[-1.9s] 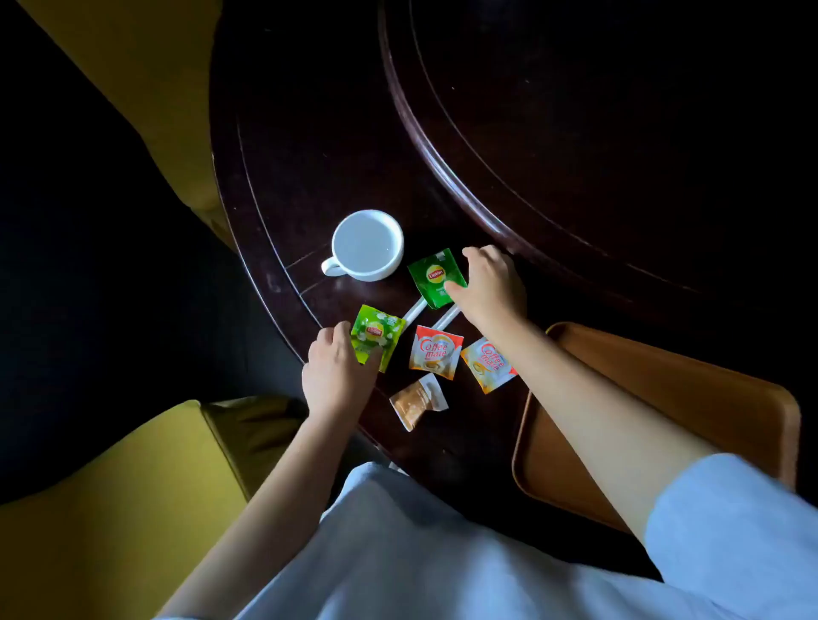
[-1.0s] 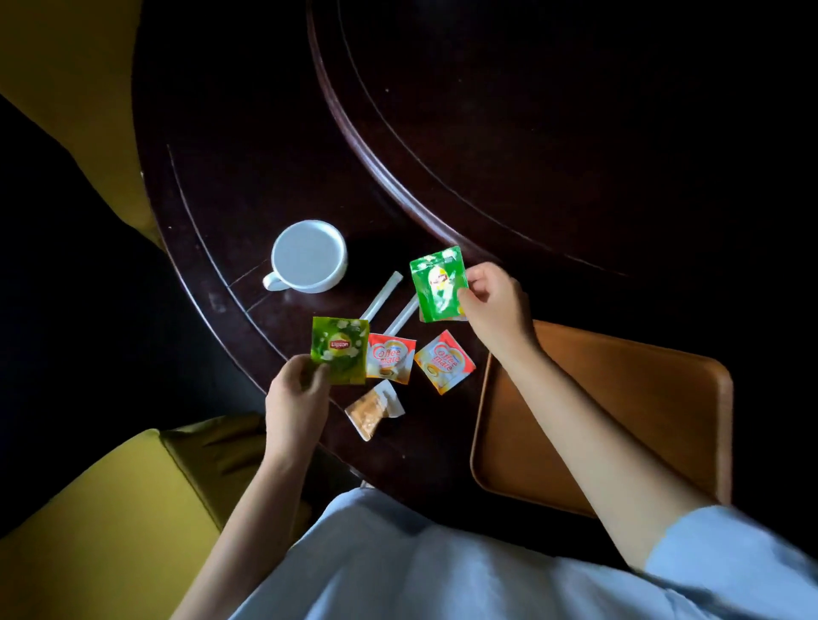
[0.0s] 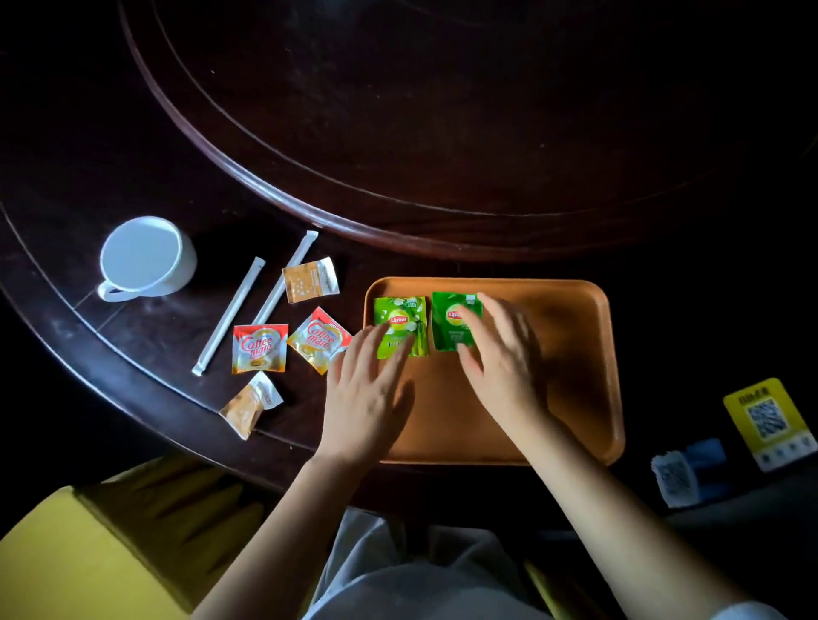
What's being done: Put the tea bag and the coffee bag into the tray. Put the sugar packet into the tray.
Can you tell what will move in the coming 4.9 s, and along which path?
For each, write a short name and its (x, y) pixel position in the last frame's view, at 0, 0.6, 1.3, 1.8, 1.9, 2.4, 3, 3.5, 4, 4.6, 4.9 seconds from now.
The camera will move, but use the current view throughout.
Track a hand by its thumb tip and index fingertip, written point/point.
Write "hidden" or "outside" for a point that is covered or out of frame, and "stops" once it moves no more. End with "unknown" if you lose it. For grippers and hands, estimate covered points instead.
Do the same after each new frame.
Coffee-mate packet: (259, 348) (259, 348) (259, 348) (262, 347) (263, 348) (308, 345) (422, 383) (407, 375) (402, 373) stops
Coffee-mate packet: (320, 339) (320, 339) (320, 339) (316, 337) (316, 337) (397, 346) (475, 380) (467, 379) (458, 376) stops
left hand: (407, 381)/(403, 335) (422, 379)/(411, 342) (346, 377)/(336, 348) (268, 350)/(236, 352) (268, 349)/(237, 350) (278, 348)/(279, 346) (400, 431)/(404, 391) (434, 449)/(423, 395) (433, 446)/(417, 391) (252, 410)/(234, 387) (258, 415)/(239, 397)
right hand: (466, 343)/(466, 308) (452, 345)/(455, 318) (410, 335)/(412, 312) (309, 350)/(341, 312) (309, 349)/(340, 310) (415, 339)/(403, 332) (490, 386)/(489, 356) (468, 399)/(462, 374) (461, 402)/(457, 375) (369, 335)/(367, 303) (318, 286)/(315, 244)

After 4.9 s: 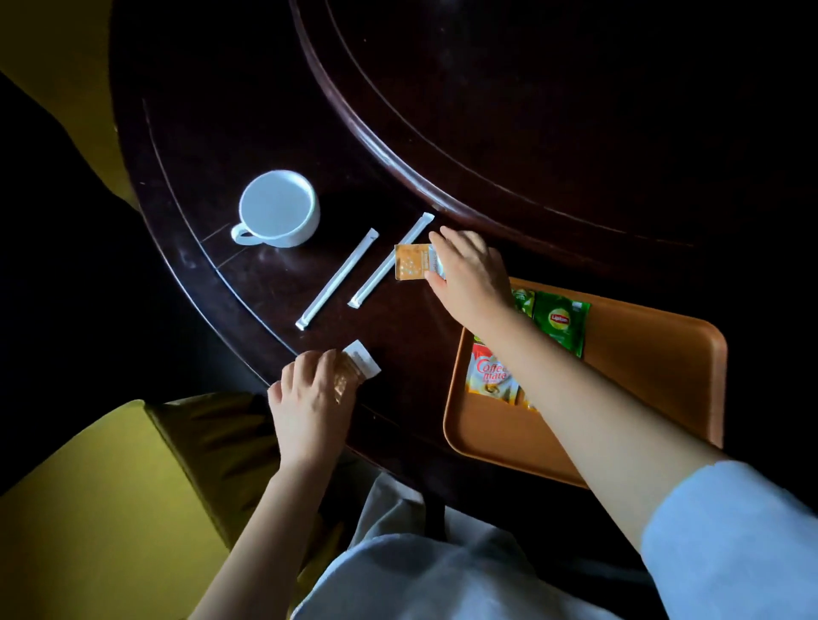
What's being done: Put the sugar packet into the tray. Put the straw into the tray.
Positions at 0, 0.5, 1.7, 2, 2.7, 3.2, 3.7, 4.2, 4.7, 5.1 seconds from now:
brown sugar packet: (351, 368) (361, 365) (487, 425) stops
brown sugar packet: (419, 262) (429, 266) (561, 441) (556, 444) (543, 447) stops
paper-wrapped straw: (337, 279) (337, 279) (337, 279) (337, 279) (337, 279) (343, 273) (353, 274) (477, 326) (636, 407) (650, 406)
paper-wrapped straw: (390, 261) (390, 261) (390, 261) (390, 261) (390, 261) (390, 260) (397, 266) (567, 344) (678, 424) (682, 422)
left hand: (352, 379)/(334, 358) (346, 384)/(349, 360) (491, 498)/(492, 442) (496, 499)/(489, 446) (456, 451)/(454, 405) (325, 304)/(313, 288) (322, 299)/(325, 298) (474, 361)/(474, 369) (627, 422)/(620, 423) (638, 420)/(626, 405)
right hand: (430, 269)/(435, 227) (452, 264)/(440, 250) (556, 480)/(547, 446) (547, 486)/(539, 448) (541, 455)/(536, 415) (405, 295)/(377, 256) (405, 273)/(396, 284) (565, 327)/(570, 329) (680, 405)/(678, 404) (695, 411)/(703, 388)

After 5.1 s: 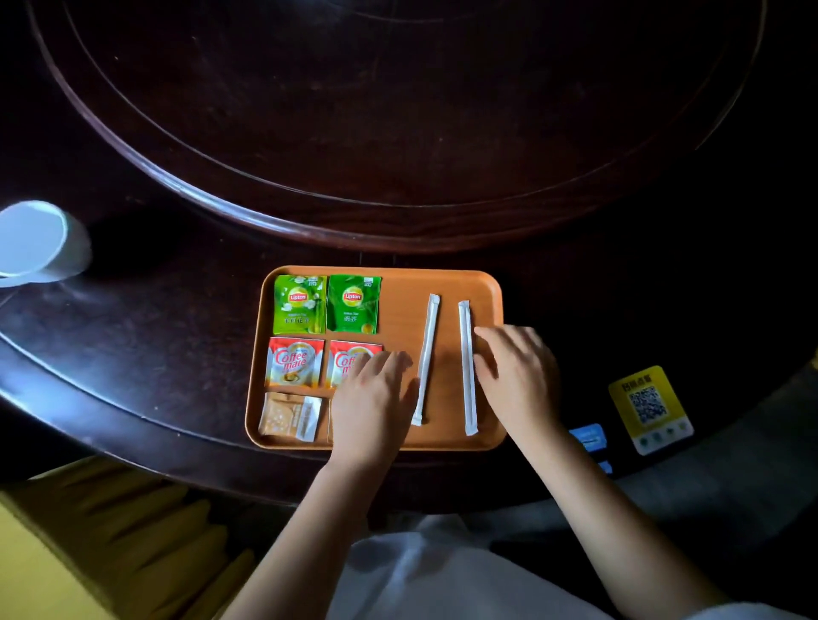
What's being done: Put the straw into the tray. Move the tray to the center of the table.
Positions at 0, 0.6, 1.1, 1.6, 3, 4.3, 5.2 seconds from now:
paper-wrapped straw: (426, 359) (425, 357) (422, 355) (401, 130) stops
paper-wrapped straw: (468, 367) (459, 362) (459, 364) (437, 135) stops
brown tray: (378, 358) (378, 358) (378, 358) (381, 358) (380, 358) (364, 154) (365, 128)
left hand: (416, 375)/(406, 364) (420, 415)/(425, 357) (422, 410)/(427, 352) (263, 374)/(256, 362) (254, 383)/(257, 363) (223, 164)/(229, 146) (239, 127)/(242, 111)
right hand: (477, 354)/(478, 332) (459, 394)/(457, 346) (457, 387)/(455, 349) (508, 376)/(513, 357) (504, 378)/(513, 354) (499, 188)/(494, 176) (484, 153)/(483, 143)

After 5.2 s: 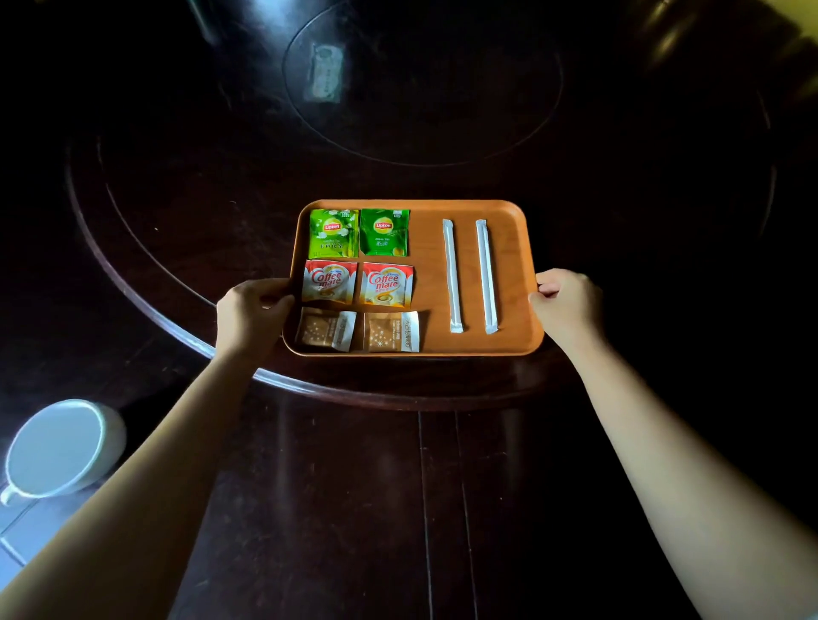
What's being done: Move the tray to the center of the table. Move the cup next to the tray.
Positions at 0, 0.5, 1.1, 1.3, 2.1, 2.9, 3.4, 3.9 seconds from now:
white cup: (64, 449) (64, 449) (64, 449) (64, 449) (71, 442) (220, 280) (237, 266) (238, 264)
left hand: (288, 295)/(289, 277) (289, 309)/(289, 293) (220, 543)/(205, 501) (145, 552)/(120, 511) (27, 484)/(39, 489) (170, 287)/(176, 300) (186, 264)/(188, 269) (191, 268)/(194, 271)
right hand: (539, 292)/(534, 280) (535, 297)/(548, 276) (355, 530)/(354, 469) (351, 533)/(353, 473) (351, 529)/(351, 468) stops

